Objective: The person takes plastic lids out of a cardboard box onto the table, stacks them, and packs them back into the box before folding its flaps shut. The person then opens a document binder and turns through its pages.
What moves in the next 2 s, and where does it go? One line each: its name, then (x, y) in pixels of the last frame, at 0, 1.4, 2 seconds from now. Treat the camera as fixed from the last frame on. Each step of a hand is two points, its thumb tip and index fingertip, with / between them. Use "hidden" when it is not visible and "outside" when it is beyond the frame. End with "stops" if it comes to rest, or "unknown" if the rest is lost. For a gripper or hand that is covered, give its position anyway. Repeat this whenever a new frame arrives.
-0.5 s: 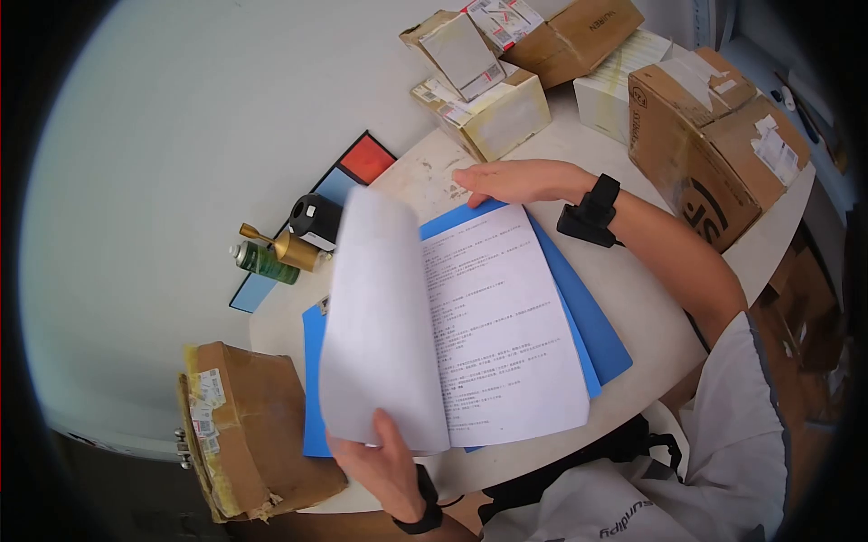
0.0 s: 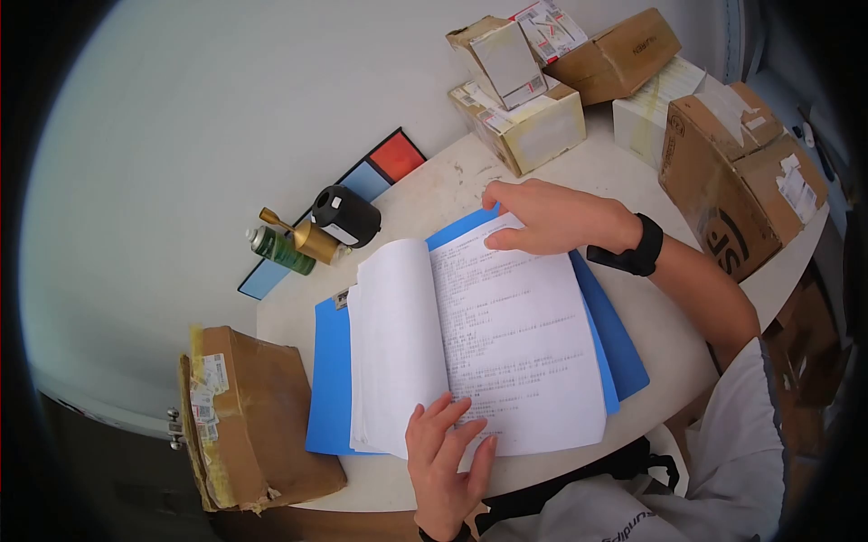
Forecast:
white printed page: hidden (521, 334) (411, 327)
left hand: (473, 441)/(465, 425) (539, 450)/(530, 403) (403, 438)/(396, 426)
right hand: (490, 243)/(498, 215) (505, 219)/(501, 209) (513, 198)/(515, 208)

